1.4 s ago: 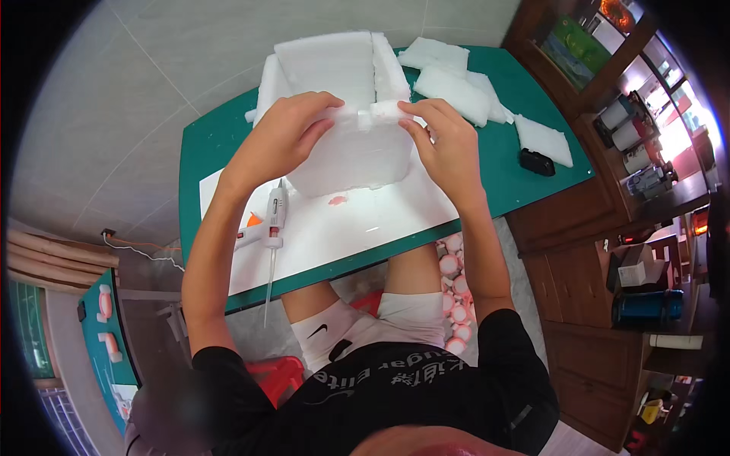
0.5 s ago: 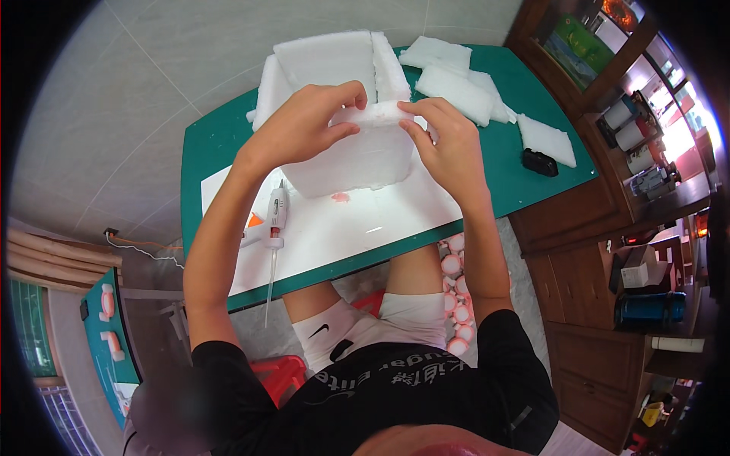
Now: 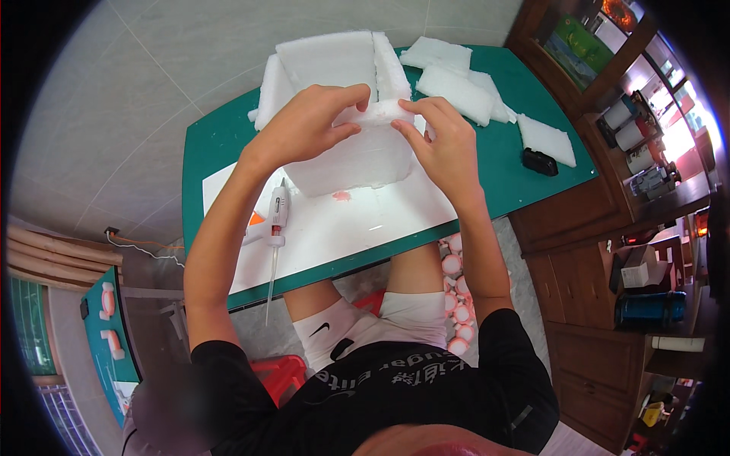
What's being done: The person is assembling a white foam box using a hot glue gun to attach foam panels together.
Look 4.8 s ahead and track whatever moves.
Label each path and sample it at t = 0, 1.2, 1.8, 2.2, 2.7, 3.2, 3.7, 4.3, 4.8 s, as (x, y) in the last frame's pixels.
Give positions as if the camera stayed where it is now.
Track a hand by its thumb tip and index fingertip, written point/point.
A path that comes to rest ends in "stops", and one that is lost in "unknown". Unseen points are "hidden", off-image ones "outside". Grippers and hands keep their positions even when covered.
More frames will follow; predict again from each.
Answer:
small foam strip with pink stain: (342, 116) (315, 121) stops
small white foam strip: hidden hidden hidden hidden (431, 134) (443, 137) (476, 164) (372, 212) (266, 131)
small white foam strip: (386, 111) (355, 113) stops
left hand: (357, 127)/(357, 110) (312, 135)/(307, 117) (323, 131)/(321, 113) (327, 133)/(322, 114) (326, 144)/(328, 105) (302, 136)/(304, 86) (245, 163)/(240, 145) (365, 224)/(367, 197) (266, 146)/(257, 131)
right hand: (397, 125)/(404, 107) (400, 124)/(409, 105) (400, 123)/(409, 106) (396, 123)/(408, 105) (402, 127)/(411, 94) (411, 127)/(423, 94) (452, 160)/(470, 123) (385, 222)/(386, 192) (404, 204)/(416, 164)

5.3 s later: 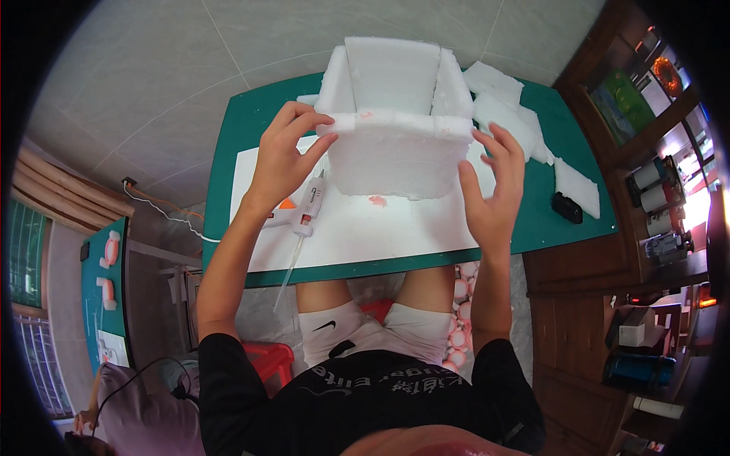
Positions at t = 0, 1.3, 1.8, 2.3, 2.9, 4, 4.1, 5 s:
left hand: (332, 137)/(329, 124) (334, 138)/(341, 123) (349, 144)/(369, 123) (352, 152)/(372, 121) (360, 168)/(387, 127) (245, 189)/(243, 174) (247, 208)/(247, 196) (336, 161)/(351, 127)
right hand: (469, 163)/(483, 134) (397, 132)/(372, 117) (402, 132)/(374, 115) (493, 144)/(486, 114) (429, 162)/(423, 130) (483, 202)/(499, 179) (478, 214)/(491, 192) (435, 137)/(439, 105)

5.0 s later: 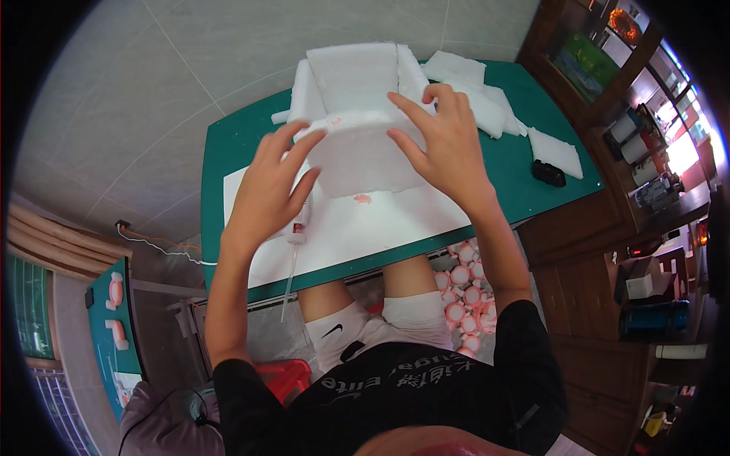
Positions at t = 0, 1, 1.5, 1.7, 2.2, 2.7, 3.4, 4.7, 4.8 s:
white hot glue gun: (300, 225) (300, 225) (300, 225) (300, 225) (297, 217) (283, 221) (257, 161) (282, 144) (282, 144)
small foam strip with pink stain: (346, 120) (372, 178) (375, 224) (380, 220) stops
small white foam strip: (382, 117) (463, 148) (433, 193) (436, 195) (440, 189) (444, 189) stops
small white foam strip: hidden (474, 165) (450, 202) (453, 205) (459, 202) stops
left hand: (313, 168)/(321, 134) (350, 196)/(369, 173) (352, 229)/(369, 217) (306, 231)/(317, 213) (274, 241)/(283, 216) (277, 237)/(278, 223) (256, 186)/(257, 172) (278, 171)/(272, 162) (277, 172)/(271, 163)
right hand: (400, 129)/(398, 99) (458, 164)/(469, 150) (434, 206)/(443, 189) (439, 207)/(447, 189) (449, 200)/(457, 186) stops

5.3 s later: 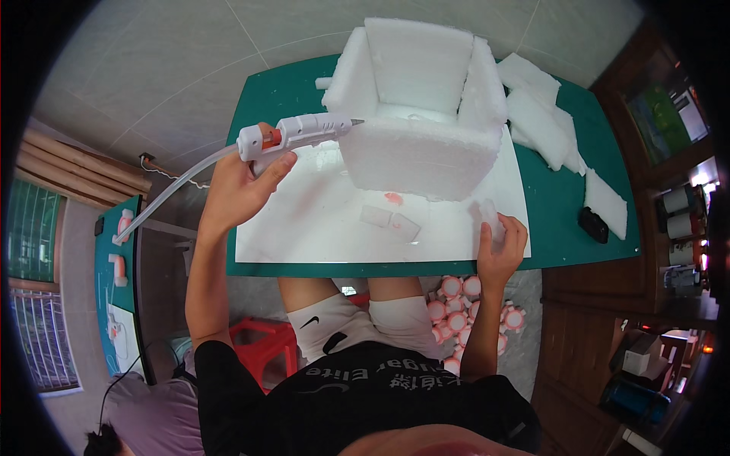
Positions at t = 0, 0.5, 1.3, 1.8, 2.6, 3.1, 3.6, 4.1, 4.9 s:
white hot glue gun: (295, 133) (329, 124) (227, 134) (219, 165) (237, 165) (240, 166) (243, 166) (242, 164) (238, 170)
small white foam strip: (487, 212) (489, 211) (440, 147) (361, 114) (361, 113) (356, 116) stops
left hand: (288, 158)/(283, 146) (317, 149)/(316, 135) (238, 155)/(249, 125) (244, 175)/(254, 148) (261, 179)/(272, 154) (266, 180)/(275, 155) (267, 179)/(275, 156) (267, 176)/(275, 152) (255, 181)/(265, 156)
right hand: (485, 224)/(499, 215) (486, 223)/(500, 214) (450, 168)/(458, 139) (372, 126)/(374, 107) (377, 125)/(371, 110) (368, 128)/(358, 113) (366, 131)/(353, 116) (363, 132)/(354, 122) (356, 148)/(351, 126)

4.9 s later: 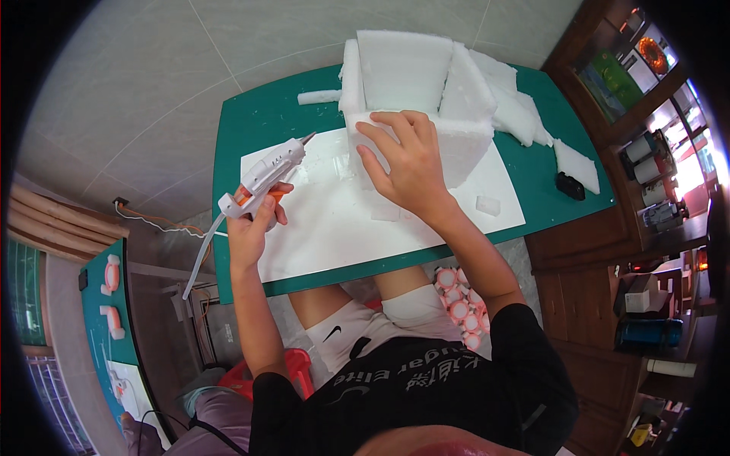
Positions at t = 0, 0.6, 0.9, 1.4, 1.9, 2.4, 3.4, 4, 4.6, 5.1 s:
white hot glue gun: (266, 177) (266, 177) (267, 178) (261, 178) (253, 174) (242, 179) (260, 188) (317, 157) (324, 111) (330, 112)
small white foam strip: (488, 205) (488, 205) (488, 205) (488, 205) (488, 205) (488, 205) (478, 208) (468, 212) stops
left hand: (269, 194)/(272, 170) (270, 197)/(273, 173) (271, 197)/(273, 173) (266, 196)/(269, 173) (257, 195)/(259, 172) (248, 199)/(249, 178) (264, 206)/(266, 187) (318, 177)/(318, 167) (325, 128)/(301, 132) (330, 127)/(306, 131)
right hand: (369, 149)/(363, 128) (386, 130)/(370, 118) (385, 130)/(367, 118) (381, 139)/(363, 124) (368, 141)/(358, 122) (364, 146)/(361, 119) (474, 214)/(480, 196) (463, 216)/(472, 201) stops

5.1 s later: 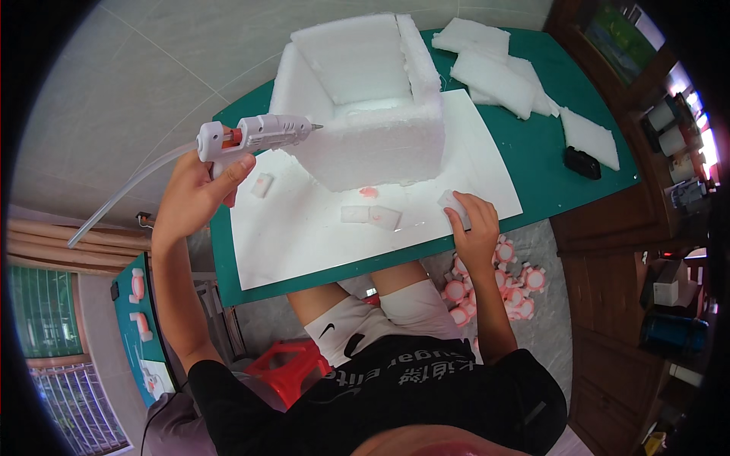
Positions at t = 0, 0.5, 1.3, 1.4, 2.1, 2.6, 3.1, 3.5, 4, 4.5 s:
white hot glue gun: (259, 135) (259, 129) (281, 126) (283, 127) (270, 129) (209, 146) (221, 168) (232, 164) (236, 162) (264, 118)
small white foam strip: (452, 204) (452, 204) (453, 205) (453, 204) (458, 206) (426, 153) (345, 111) (340, 114) (340, 118) (340, 120)
left hand: (254, 153)/(246, 155) (256, 152)/(248, 147) (275, 152)/(269, 140) (277, 148)/(272, 142) (262, 155)/(263, 128) (209, 173)/(217, 152) (220, 190)/(230, 172) (232, 186)/(239, 164) (242, 183)/(241, 160) (295, 141)/(266, 123)
right hand: (449, 209)/(457, 195) (449, 209)/(457, 195) (449, 210)/(458, 195) (449, 210)/(458, 195) (457, 211)/(464, 195) (437, 167)/(434, 140) (359, 119)/(348, 100) (355, 121)/(344, 104) (357, 127)/(343, 110) (354, 130)/(336, 115)

